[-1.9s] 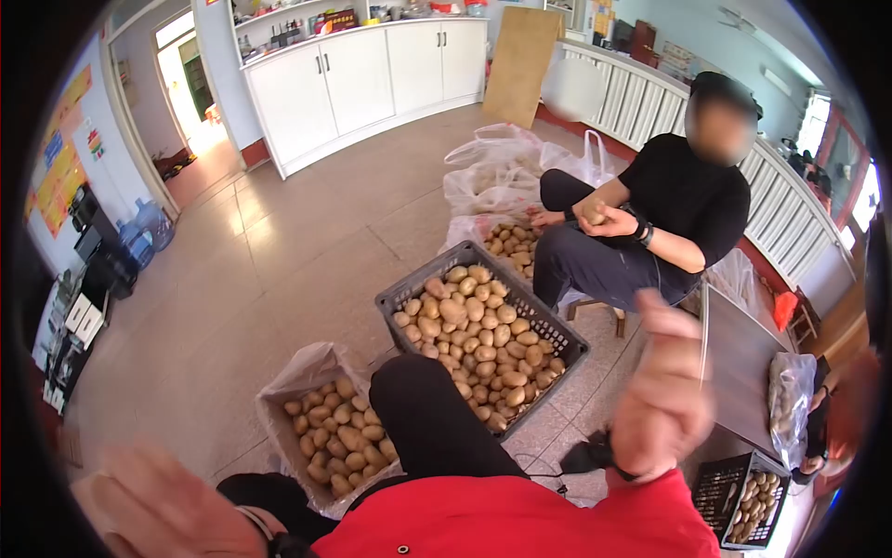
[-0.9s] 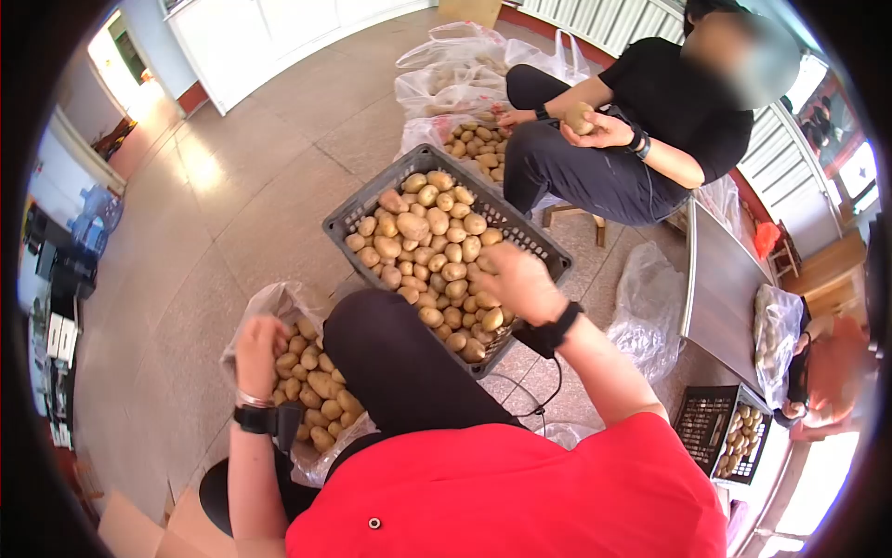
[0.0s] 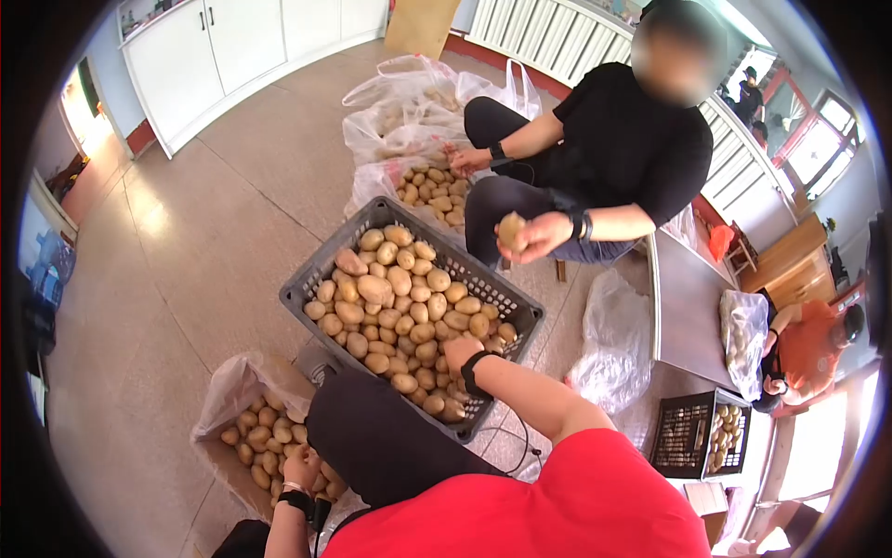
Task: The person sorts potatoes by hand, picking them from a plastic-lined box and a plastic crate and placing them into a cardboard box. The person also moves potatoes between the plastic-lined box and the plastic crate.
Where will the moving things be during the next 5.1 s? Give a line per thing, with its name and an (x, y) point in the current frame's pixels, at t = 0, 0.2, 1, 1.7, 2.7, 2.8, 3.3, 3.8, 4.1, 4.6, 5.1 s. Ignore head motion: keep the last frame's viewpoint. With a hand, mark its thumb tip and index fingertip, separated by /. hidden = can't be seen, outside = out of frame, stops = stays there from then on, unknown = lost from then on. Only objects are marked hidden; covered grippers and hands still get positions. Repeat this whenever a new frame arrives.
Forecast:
small yellow potato: hidden (425, 353) (250, 398) hidden hidden hidden hidden hidden hidden hidden hidden
oval tan potato: hidden hidden hidden hidden hidden hidden (454, 386) (363, 344) (256, 389) (286, 474) hidden
left hand: (314, 456)/(306, 446) (292, 424)/(290, 413) (265, 398)/(253, 387) (330, 476)/(320, 467) (336, 485)/(335, 486) (343, 485)/(339, 487) (343, 483)/(320, 494) (271, 407)/(267, 392) (238, 374)/(242, 353) (281, 478)/(276, 471) (284, 476)/(275, 469)
right hand: (452, 363)/(452, 357) (435, 360)/(436, 351) (316, 348)/(317, 331) (457, 399)/(459, 381) (463, 398)/(466, 387) (461, 396)/(465, 387) (455, 394)/(461, 380) (358, 362)/(364, 337) (260, 371)/(255, 335) (446, 363)/(445, 341) (459, 360)/(455, 339)

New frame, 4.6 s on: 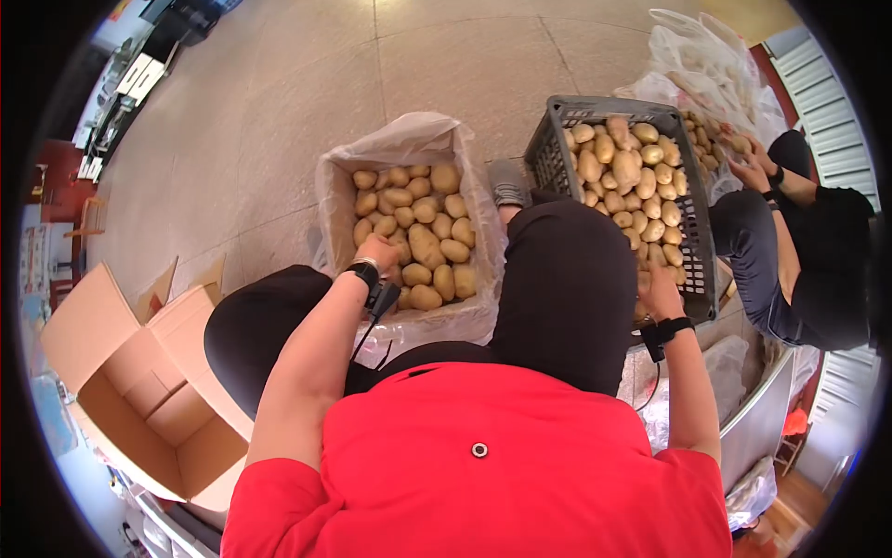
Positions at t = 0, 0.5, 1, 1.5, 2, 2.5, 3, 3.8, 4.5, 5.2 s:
oval brown potato: hidden hidden hidden (638, 148) (372, 199) hidden hidden hidden hidden hidden
left hand: (389, 250)/(387, 240) (392, 250)/(386, 238) (405, 239)/(403, 233) (465, 145)/(480, 137) (380, 182)/(381, 174) (421, 272)/(403, 264) (424, 261)/(404, 251) (416, 253)/(401, 245) (431, 263)/(419, 244) (505, 172)/(498, 140)
right hand: (635, 282)/(648, 265) (633, 288)/(642, 270) (633, 287)/(641, 276) (627, 168)/(630, 145) (590, 152)/(588, 128) (615, 323)/(620, 316) (618, 317)/(624, 314) (639, 298)/(647, 286) (635, 290)/(640, 277) (600, 150)/(602, 166)

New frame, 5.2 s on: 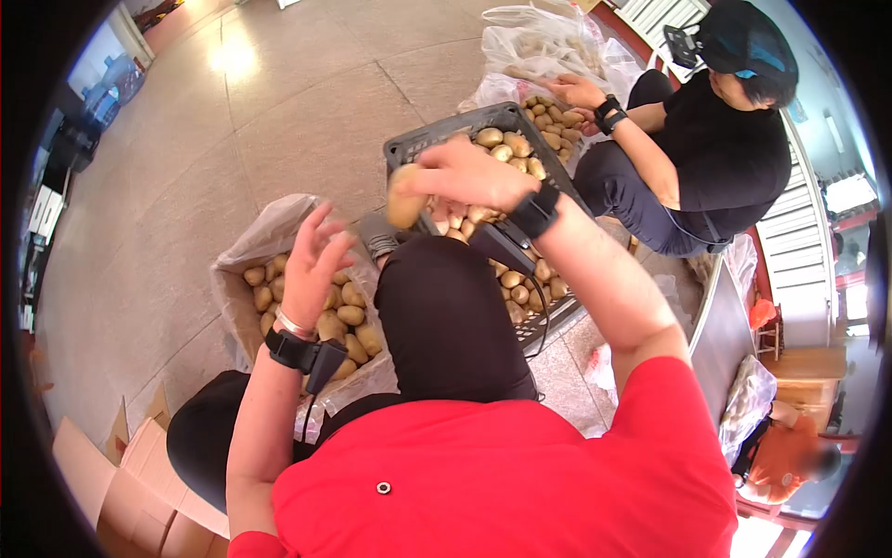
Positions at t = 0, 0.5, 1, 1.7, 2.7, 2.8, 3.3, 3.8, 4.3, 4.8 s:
long yellow potato: (404, 197) (260, 287) hidden hidden hidden hidden hidden hidden hidden hidden
oval golden potato: hidden hidden hidden hidden hidden hidden hidden hidden (547, 269) (324, 288)
left hand: (340, 238)/(331, 211) (275, 286)/(258, 283) (305, 319)/(287, 309) (299, 308)/(293, 307) (313, 338)/(294, 335) (322, 344)/(304, 341) (340, 349)/(323, 345) (333, 351)/(316, 340) (303, 316)/(297, 312) (278, 251)/(328, 237)
right hand: (406, 187)/(421, 197) (464, 222)/(476, 212) (524, 313)/(526, 310) (514, 310)/(521, 310) (551, 257)/(569, 247) (552, 255)/(571, 246) (553, 251)/(572, 243) (561, 248)/(574, 243) (553, 249)/(562, 245) (302, 250)/(317, 228)

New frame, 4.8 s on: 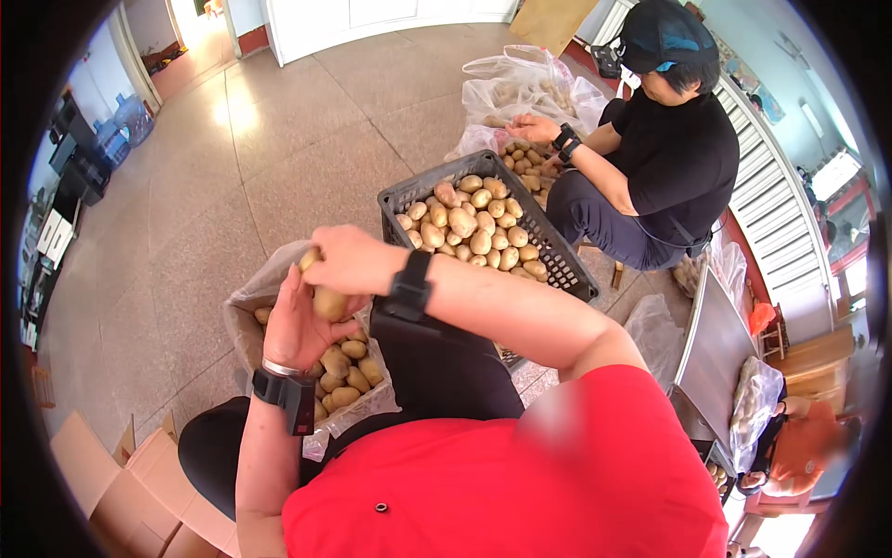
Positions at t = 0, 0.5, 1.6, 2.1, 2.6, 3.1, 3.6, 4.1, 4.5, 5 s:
oval golden potato: (330, 300) (294, 358) hidden hidden hidden hidden hidden hidden hidden hidden
left hand: (295, 266)/(333, 260) (287, 346)/(295, 347) (319, 385)/(310, 370) (324, 392)/(315, 382) (298, 364)/(297, 366) (320, 376)/(310, 377) (331, 384)/(316, 377) (319, 399)/(316, 398) (326, 411)/(322, 408) (321, 406)/(315, 396)
right hand: (313, 269)/(325, 254) (481, 244)/(486, 239) (499, 330)/(508, 329) (501, 330)/(510, 332) (501, 330)/(510, 331) (500, 339)/(507, 336) (484, 302)/(488, 292) (492, 320)/(498, 314) (497, 312)/(498, 309) (507, 321)/(515, 314)

